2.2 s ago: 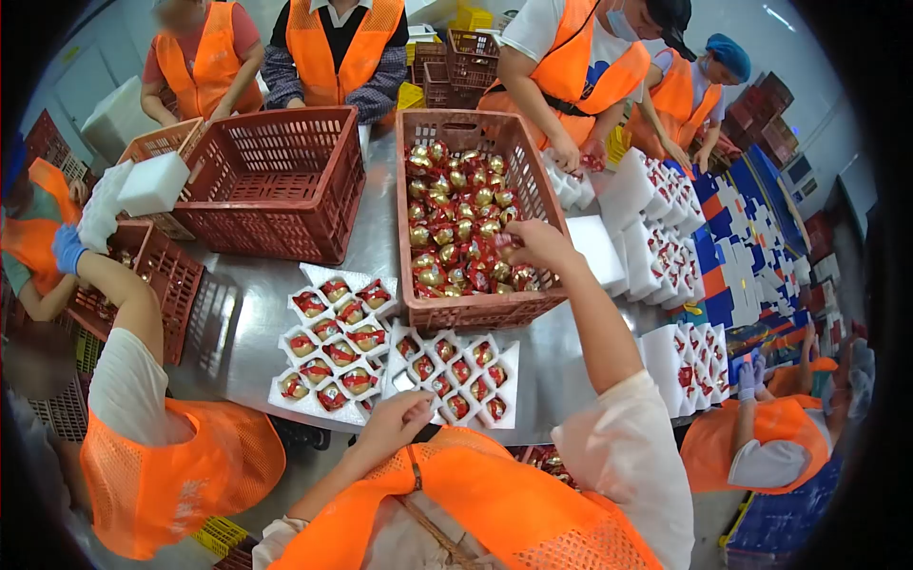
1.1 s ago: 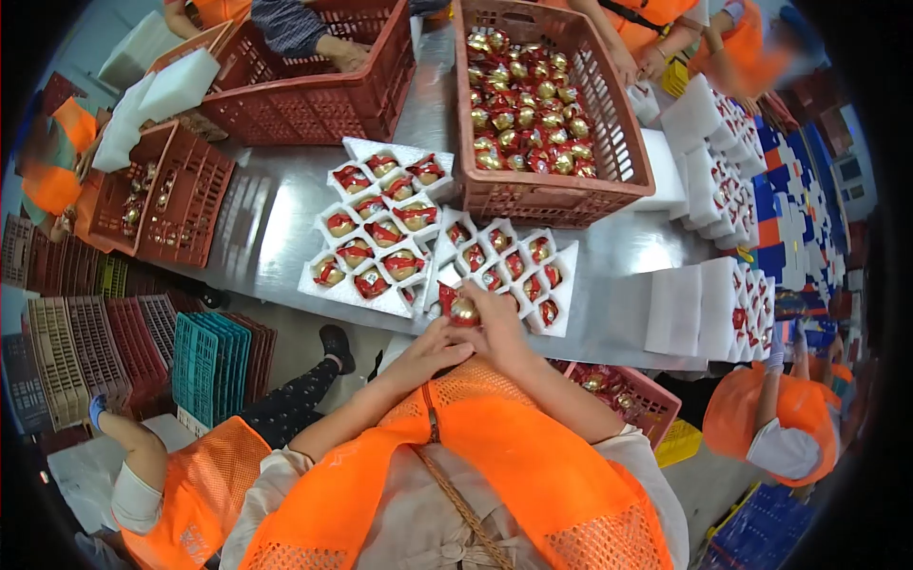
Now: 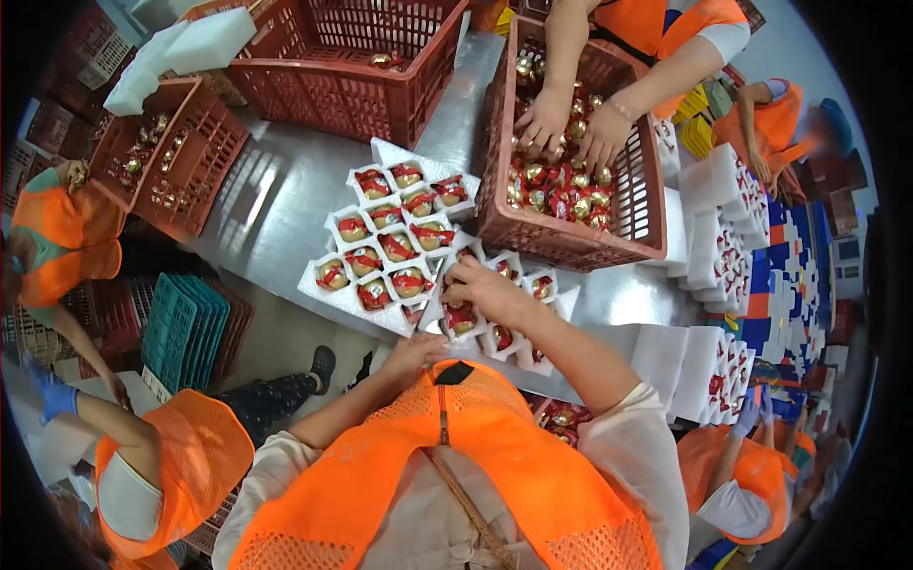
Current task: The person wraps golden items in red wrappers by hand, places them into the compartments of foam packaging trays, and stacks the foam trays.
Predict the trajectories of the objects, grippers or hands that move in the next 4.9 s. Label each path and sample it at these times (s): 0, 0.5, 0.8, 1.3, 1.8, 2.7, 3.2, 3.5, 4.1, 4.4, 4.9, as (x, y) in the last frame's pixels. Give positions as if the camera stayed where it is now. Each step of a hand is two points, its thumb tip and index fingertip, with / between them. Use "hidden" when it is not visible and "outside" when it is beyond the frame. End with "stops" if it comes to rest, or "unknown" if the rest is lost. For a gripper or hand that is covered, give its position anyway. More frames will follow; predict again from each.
white foam tray of wrapped eggs: (502, 306) (502, 295) (500, 301) (504, 306) (519, 331) (408, 241) (384, 230) (388, 237) (373, 219) (361, 255) (389, 349)
white foam tray of wrapped eggs: (388, 238) (388, 238) (388, 238) (388, 238) (388, 238) (388, 238) (388, 238) (388, 238) (394, 287) (391, 331) (427, 398)
left hand: (444, 337)/(442, 337) (441, 334)/(418, 315) (447, 339)/(424, 308) (442, 342)/(423, 307) (458, 344)/(443, 327) (353, 349)/(319, 283) (307, 304)/(319, 288) (274, 297)/(307, 286) (296, 191)/(297, 192) (282, 218)/(267, 203) (257, 217)/(285, 193)
right hand: (466, 301)/(450, 298) (459, 315)/(452, 297) (458, 298)/(458, 262) (441, 299)/(440, 292) (567, 331)/(569, 324) (462, 142)/(447, 116) (399, 159)/(409, 136) (397, 168)/(406, 147) (455, 264)/(451, 262) (447, 256)/(436, 244) (489, 359)/(480, 339)

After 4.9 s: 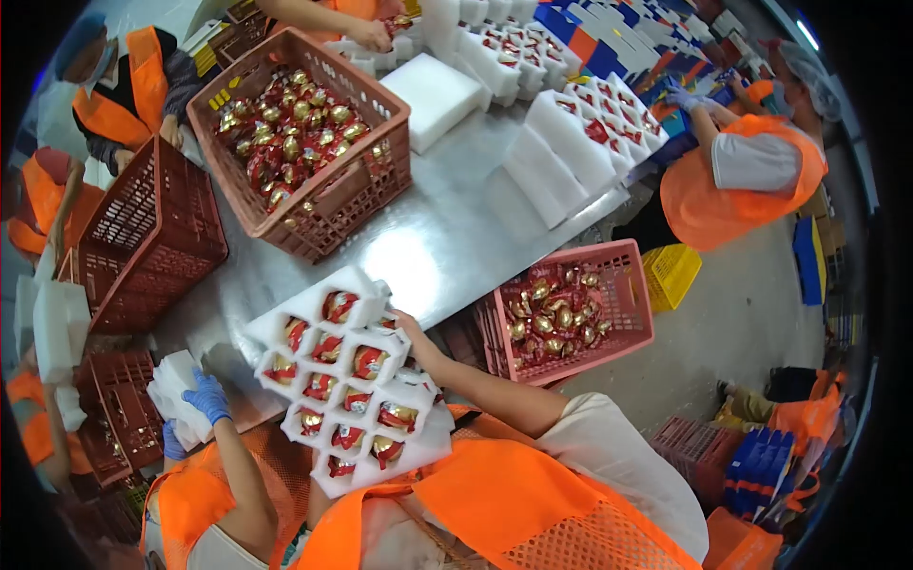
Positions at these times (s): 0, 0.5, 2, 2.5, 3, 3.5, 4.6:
white foam tray of wrapped eggs: (347, 385) (445, 257) outside outside stops
white foam tray of wrapped eggs: (417, 388) hidden (543, 41) (516, 26) stops
blue disposable face masks: hidden hidden hidden hidden hidden (59, 440) (315, 280)
left hand: (207, 393)/(203, 360) (319, 222)/(306, 196) outside outside unknown
right hand: (400, 320)/(384, 314) (570, 226)/(524, 215) (565, 29)/(550, 29) (614, 18)/(612, 21) (578, 40)/(545, 17) (157, 204)/(120, 227) (312, 263)/(317, 257)

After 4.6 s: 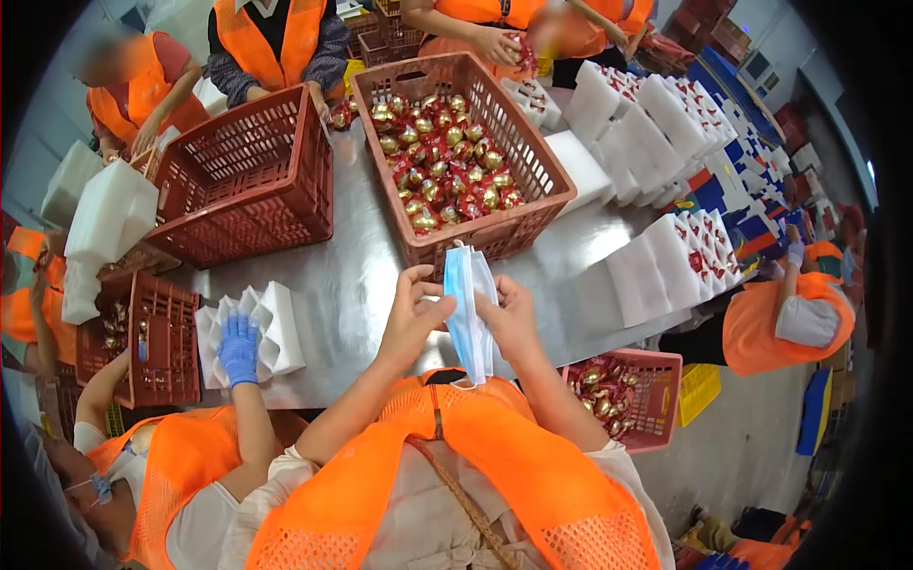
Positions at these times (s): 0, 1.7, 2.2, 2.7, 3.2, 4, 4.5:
blue disposable face masks: (468, 311) hidden (343, 383) (353, 472) outside (392, 515) (373, 493)
left hand: (457, 304)/(432, 272) (446, 483)/(403, 435) (360, 387)/(347, 350) (349, 477)/(358, 473) (441, 563)/(441, 558) (391, 517)/(377, 518) (379, 503)/(371, 498)

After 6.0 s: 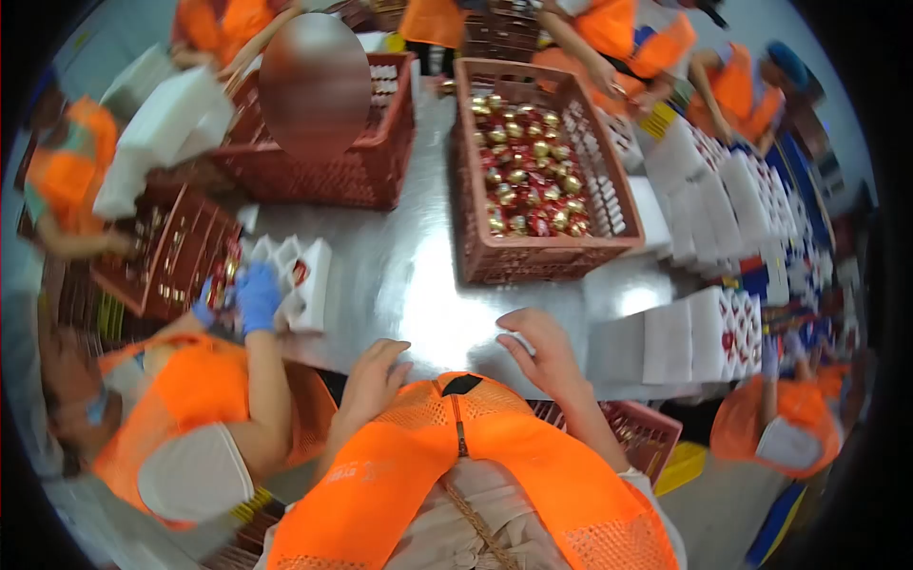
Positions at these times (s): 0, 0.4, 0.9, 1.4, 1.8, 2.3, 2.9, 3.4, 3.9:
expandable white foam tray: (646, 214) (646, 214) (643, 209) (630, 210) (742, 251) (583, 330) (515, 354) (506, 345) (442, 338)
folded white foam tray: (649, 244) (649, 244) (649, 244) (629, 240) (708, 297) (566, 304) (497, 308) (485, 300) (567, 355)
left hand: (402, 372)/(401, 355) (427, 356)/(423, 323) (426, 370)/(427, 321) (431, 367)/(426, 321) (469, 348)/(460, 326) (537, 347)/(543, 286) (498, 358)/(504, 295) (503, 335)/(514, 269) (434, 326)/(442, 272)
right hand: (505, 339)/(508, 326) (624, 315)/(625, 315) (628, 207)/(646, 201) (639, 196)/(652, 197) (739, 279)/(781, 254) (605, 367)/(644, 314) (517, 359)/(527, 277) (513, 337)/(513, 269) (593, 332)/(601, 291)

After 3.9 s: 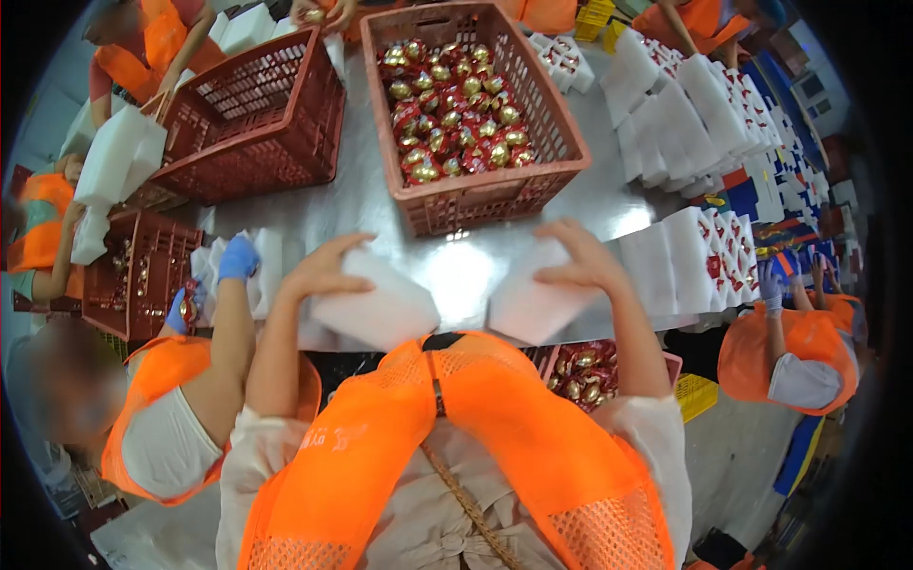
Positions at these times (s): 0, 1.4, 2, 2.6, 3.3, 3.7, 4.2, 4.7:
expandable white foam tray: (377, 302) (417, 315) (438, 284) (432, 265) stops
folded white foam tray: (542, 295) (603, 166) stops
golden egg in red wrapper: hidden hidden hidden hidden (471, 89) (423, 241) (437, 271) (491, 257)
golden egg in red wrapper: hidden hidden hidden hidden (413, 155) (375, 264) (401, 283) (388, 293)
left hand: (366, 291)/(369, 235) (385, 335)/(374, 276) (376, 285)/(365, 266) (376, 168)/(380, 151) (403, 168)/(406, 158) (402, 280)/(389, 209) (401, 274)/(406, 244) (389, 293)/(393, 261)
right hand: (542, 271)/(546, 225) (430, 336)/(451, 273) (494, 262)/(505, 255) (465, 126)/(454, 106) (486, 105)/(474, 73) (409, 265)/(431, 224) (426, 284)/(459, 243) (502, 262)/(502, 243)

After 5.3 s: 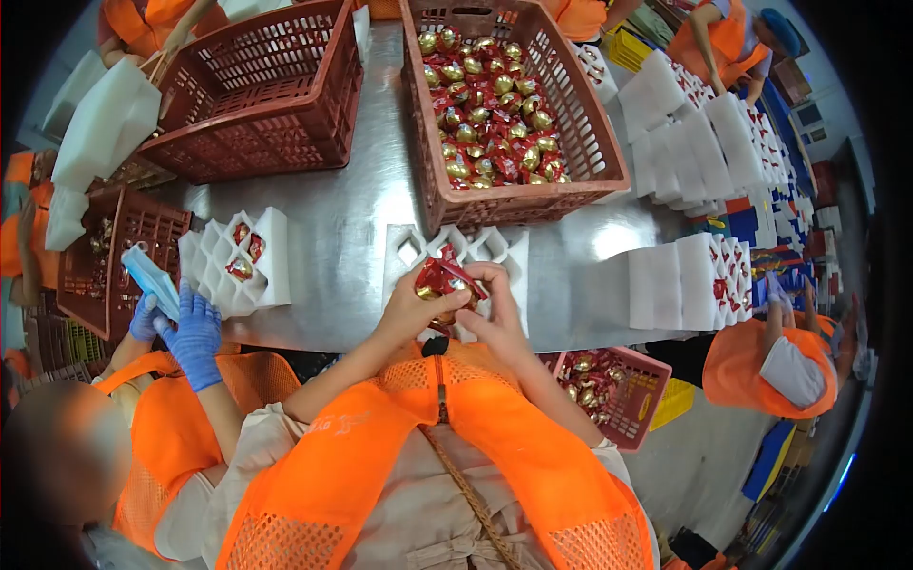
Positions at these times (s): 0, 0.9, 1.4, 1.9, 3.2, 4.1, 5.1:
golden egg in red wrapper: (462, 279) (443, 298) (490, 296) (506, 273) hidden (509, 275) (509, 275)
golden egg in red wrapper: (429, 286) (415, 303) (431, 310) (412, 303) (448, 317) (523, 310) (507, 317)
left hand: (464, 296)/(457, 274) (447, 316)/(451, 282) (455, 312)/(451, 287) (416, 287)/(417, 282) (433, 326)/(434, 271) (505, 326)/(509, 316) (424, 307)/(429, 293)
right hand: (459, 309)/(480, 269) (463, 317)/(456, 311) (497, 305)/(506, 276) (507, 274)/(509, 262) (441, 345)/(449, 290) (521, 314)/(533, 306) (505, 300)/(513, 285)

